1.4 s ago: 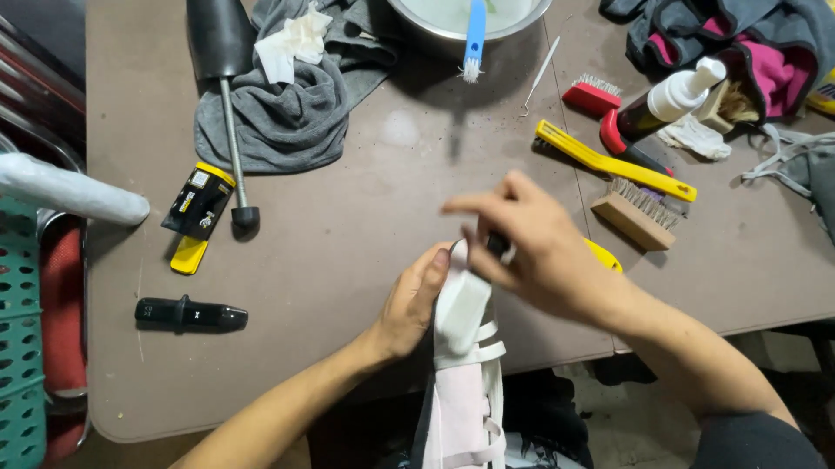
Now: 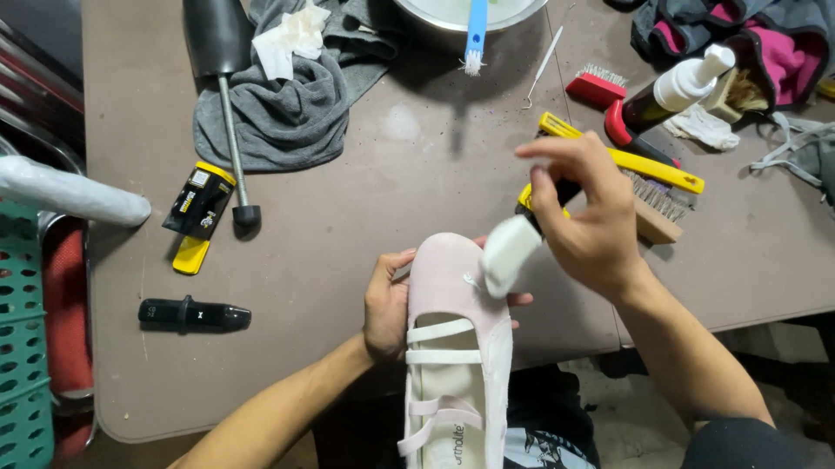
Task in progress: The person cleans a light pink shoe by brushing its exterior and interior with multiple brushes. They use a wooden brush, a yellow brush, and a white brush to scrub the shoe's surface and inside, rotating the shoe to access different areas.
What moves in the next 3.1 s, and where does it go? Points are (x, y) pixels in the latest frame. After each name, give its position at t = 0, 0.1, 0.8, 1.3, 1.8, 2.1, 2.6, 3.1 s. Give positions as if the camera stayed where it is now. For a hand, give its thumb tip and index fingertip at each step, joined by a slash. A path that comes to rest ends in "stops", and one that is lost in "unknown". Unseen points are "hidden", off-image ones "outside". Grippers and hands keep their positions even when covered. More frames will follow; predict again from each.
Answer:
light pink shoe: (457, 358) (453, 356) (453, 358) (454, 360) (460, 357) (472, 357) (475, 370) (473, 364)
white brush with black handle: (518, 241) (516, 317) (505, 245) (513, 269) (469, 209) (492, 250) (505, 235) (538, 216)
left hand: (412, 257)/(471, 256) (414, 246)/(487, 239) (411, 248)/(463, 256) (411, 255)/(457, 265) (422, 256)/(500, 267) (442, 259)/(503, 278) (455, 281)/(517, 313) (448, 278)/(526, 316)
right hand: (535, 168)/(516, 149) (523, 221)/(502, 205) (516, 168)/(494, 150) (509, 188)/(488, 175) (465, 160)/(443, 164) (488, 178)/(463, 175) (510, 181)/(484, 166) (566, 169)/(541, 154)

